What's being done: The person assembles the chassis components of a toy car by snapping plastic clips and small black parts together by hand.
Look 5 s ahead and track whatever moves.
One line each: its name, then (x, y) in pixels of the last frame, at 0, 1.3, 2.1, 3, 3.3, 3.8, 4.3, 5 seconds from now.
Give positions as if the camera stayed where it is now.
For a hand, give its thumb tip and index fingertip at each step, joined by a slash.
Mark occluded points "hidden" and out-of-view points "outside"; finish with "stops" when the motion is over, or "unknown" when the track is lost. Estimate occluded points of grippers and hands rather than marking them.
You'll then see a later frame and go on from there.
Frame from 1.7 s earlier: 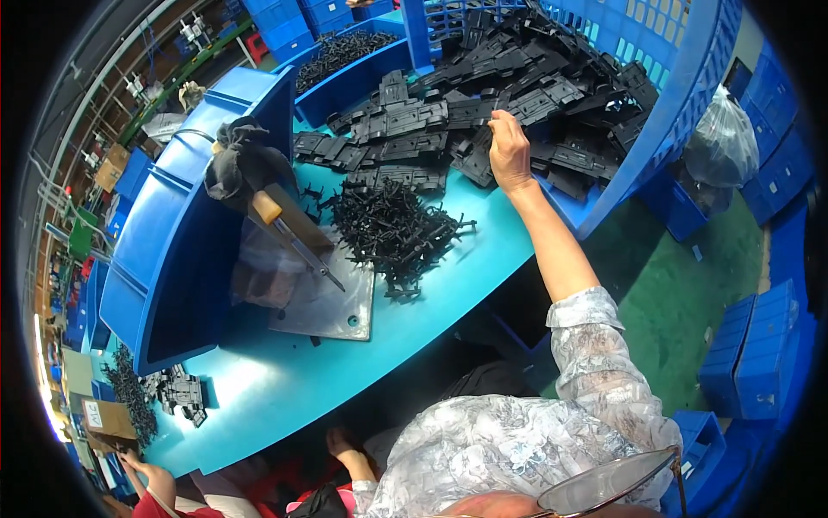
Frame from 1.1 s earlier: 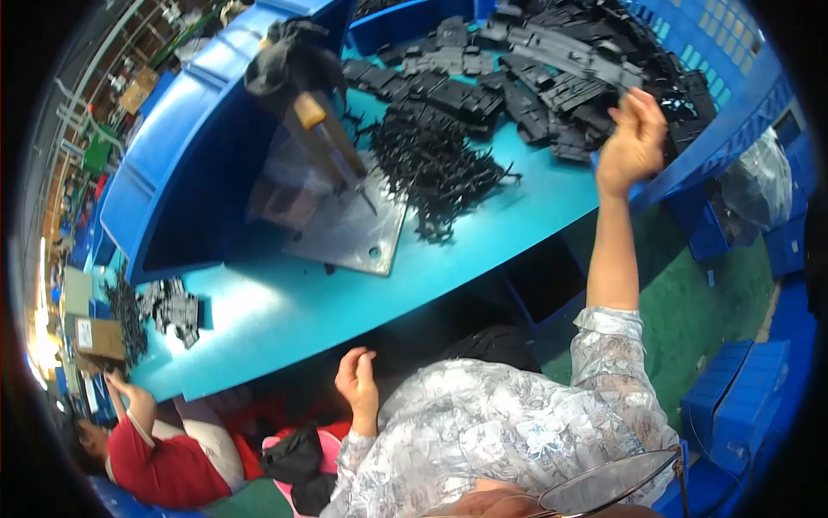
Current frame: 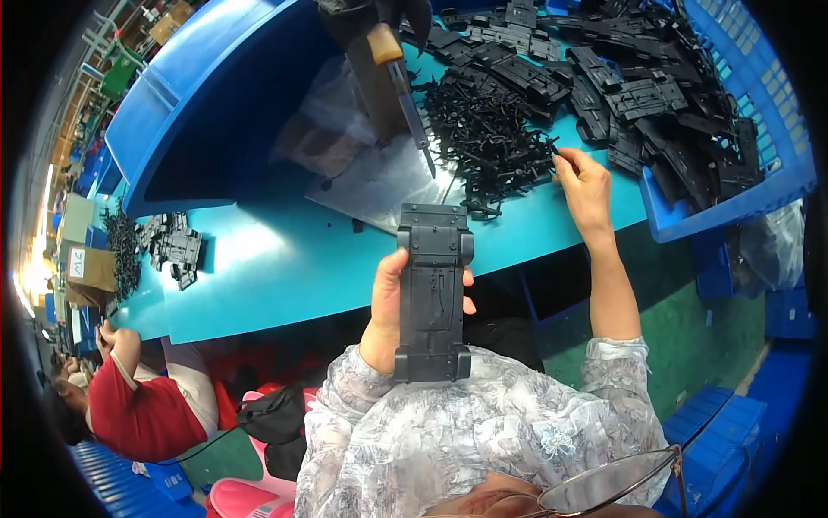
black plastic toy car chassis: (432, 293) (447, 319) (431, 337) (437, 314) (441, 319) (441, 319) (444, 319) (430, 326)
small black plastic clip: (552, 149) (443, 272) (518, 260) (459, 250) (445, 253) (439, 257) (436, 256) (419, 268)
left hand: (403, 245)/(462, 243) (433, 275)/(434, 248) (387, 347)/(401, 301) (434, 291)/(435, 250) (434, 293)/(441, 257) (437, 295)/(449, 261) (440, 293)/(454, 268) (421, 280)/(420, 258)
right hand: (562, 160)/(567, 147) (462, 283)/(450, 261) (514, 295)/(523, 260) (474, 260)/(470, 231) (470, 265)/(457, 231) (465, 269)/(449, 240) (448, 265)/(448, 243) (448, 277)/(427, 257)

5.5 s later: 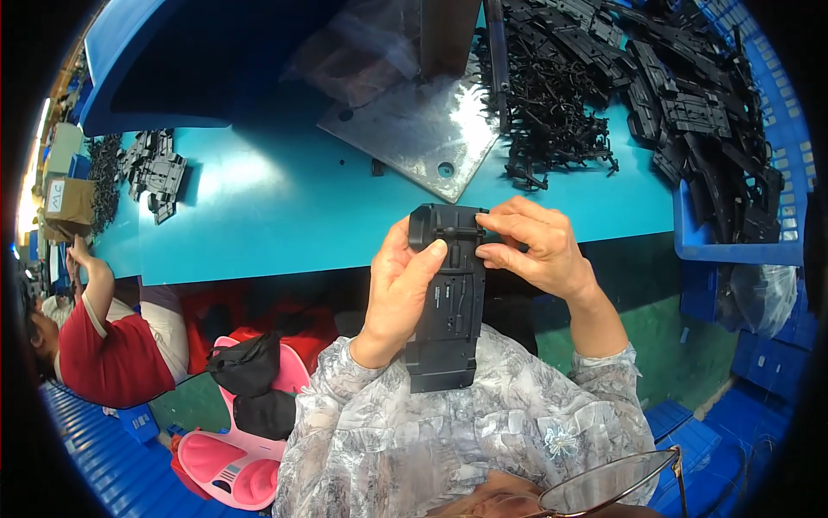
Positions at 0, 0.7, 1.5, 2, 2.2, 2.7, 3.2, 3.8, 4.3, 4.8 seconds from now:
black plastic toy car chassis: (446, 298) (450, 295) (487, 265) (480, 263) (482, 261) (485, 251) stops
left hand: (440, 245)/(438, 213) (446, 247)/(434, 204) (462, 214)/(438, 172) (451, 179)/(463, 179) (444, 164)/(460, 166) (436, 149)/(457, 150) (435, 148)/(460, 151) stops
right hand: (487, 250)/(485, 221) (474, 269)/(478, 224) (539, 219)/(520, 206) (529, 174)/(512, 187) (534, 162)/(516, 171) (524, 142)/(521, 168) (528, 141)/(522, 163) (532, 139)/(521, 159) (536, 140)/(527, 163) (535, 140)/(527, 168)

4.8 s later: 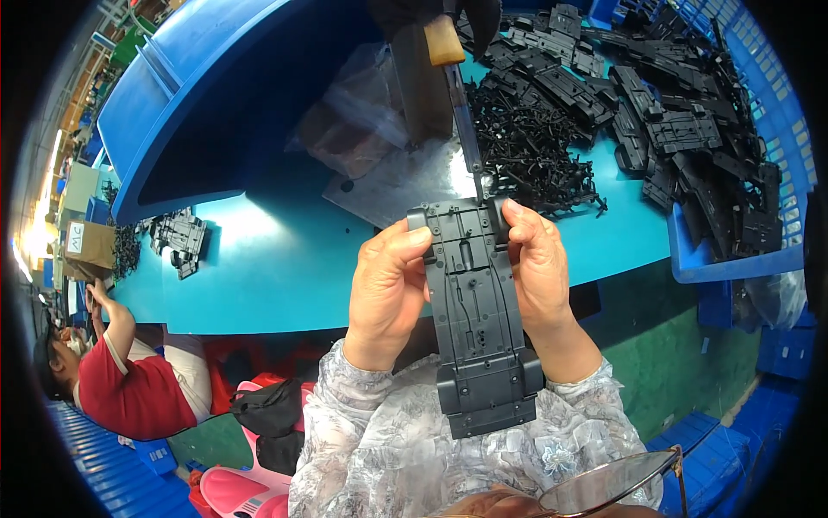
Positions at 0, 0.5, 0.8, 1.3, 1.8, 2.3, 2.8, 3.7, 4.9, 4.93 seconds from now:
black plastic toy car chassis: (475, 313) (473, 309) (464, 290) (459, 275) (459, 276) (460, 276) (465, 279) (510, 263) (498, 307) (501, 306)
right hand: (511, 205)/(505, 232) (513, 198)/(507, 224) (504, 194)/(499, 212) (500, 177)/(496, 189) (500, 177)/(496, 187) (502, 179)/(498, 187) (508, 182)/(502, 188) (549, 166)/(539, 153) (535, 213)/(529, 213) (536, 213)/(530, 213)

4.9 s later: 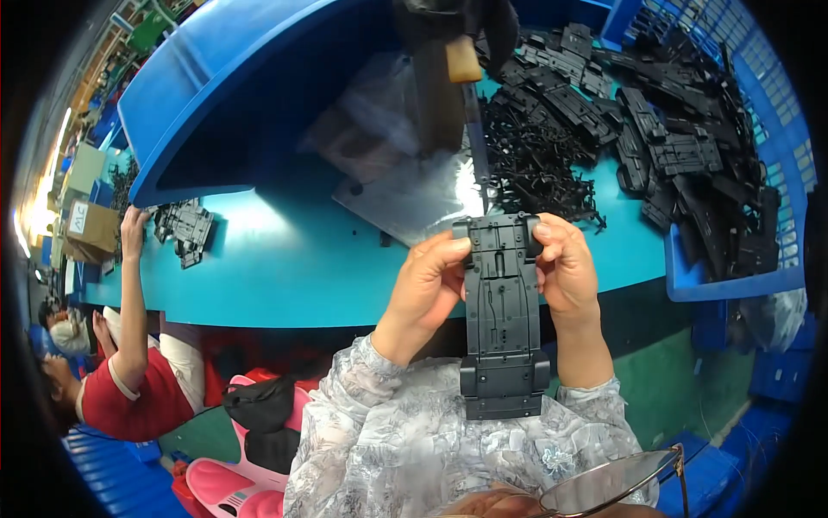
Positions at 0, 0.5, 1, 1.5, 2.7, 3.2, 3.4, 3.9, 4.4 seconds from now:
black plastic toy car chassis: (502, 313) (517, 312) (518, 311) (515, 313) (510, 315) (511, 314) (510, 309) (511, 288) (515, 285)
left hand: (466, 237)/(483, 236) (479, 231)/(500, 229) (478, 227)/(500, 226) (475, 228)/(499, 229) (467, 236)/(492, 238) (464, 234)/(490, 243) (463, 224)/(491, 237) (462, 193)/(489, 200) (460, 190)/(485, 193)
right hand: (540, 227)/(535, 227) (553, 220)/(560, 236) (556, 218)/(563, 238) (554, 219)/(561, 240) (550, 220)/(546, 235) (549, 220)/(557, 242) (551, 216)/(558, 239) (550, 191)/(547, 209) (554, 183)/(552, 206)

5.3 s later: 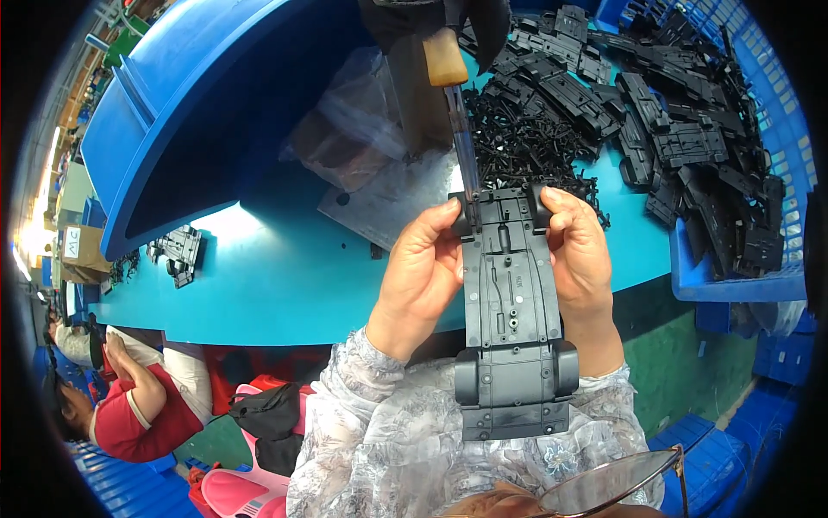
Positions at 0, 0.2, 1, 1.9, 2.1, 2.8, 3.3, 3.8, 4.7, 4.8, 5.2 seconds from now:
black plastic toy car chassis: (510, 300) (510, 302) (485, 323) (162, 243) (172, 238) stops
left hand: (450, 199)/(476, 198) (450, 200)/(477, 199) (431, 231)/(453, 238) (159, 259)/(165, 261) (336, 452)/(342, 424) (489, 499)/(507, 473) (478, 504)/(510, 493) (481, 502)/(484, 489) outside/(475, 505) outside/(457, 508) outside/(483, 478)

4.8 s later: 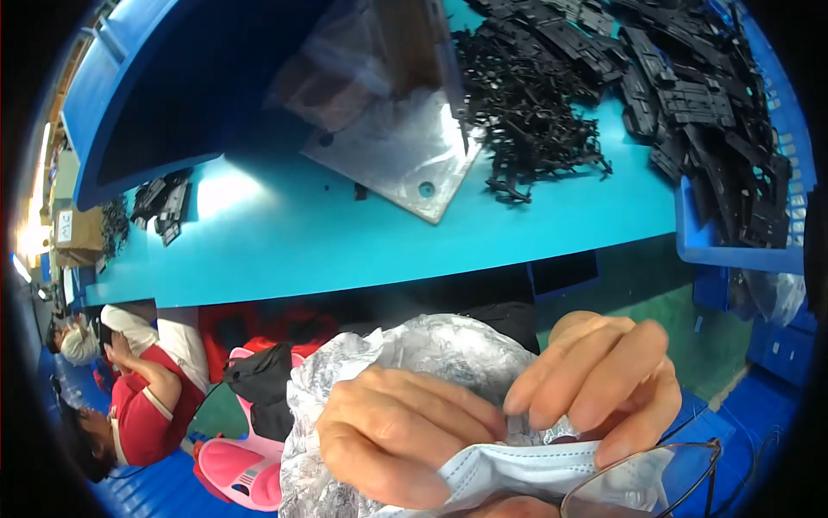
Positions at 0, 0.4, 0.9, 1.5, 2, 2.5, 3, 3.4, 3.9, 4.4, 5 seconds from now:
black plastic toy car chassis: (577, 45) (577, 45) (577, 45) (577, 45) (577, 45) (577, 45) (588, 30) (509, 253) (433, 322) (448, 323) (445, 292)
left hand: (438, 509)/(439, 491) (395, 516)/(473, 451) (435, 516)/(456, 501) (427, 508)/(496, 457) (455, 488)/(508, 449) (468, 469)/(488, 442) (478, 408)/(496, 382) (471, 302)/(489, 314) (469, 280)/(493, 273) (466, 291)/(502, 277) (418, 237)/(492, 235)
right hand: (587, 469)/(610, 454) (591, 489)/(551, 463) (615, 475)/(601, 484) (639, 473)/(621, 482) (629, 476)/(615, 472) (667, 181)/(665, 171) (610, 60)/(628, 55) (660, 288)/(641, 204) (529, 232)/(528, 265) (485, 225)/(495, 270) (616, 166)/(617, 157)

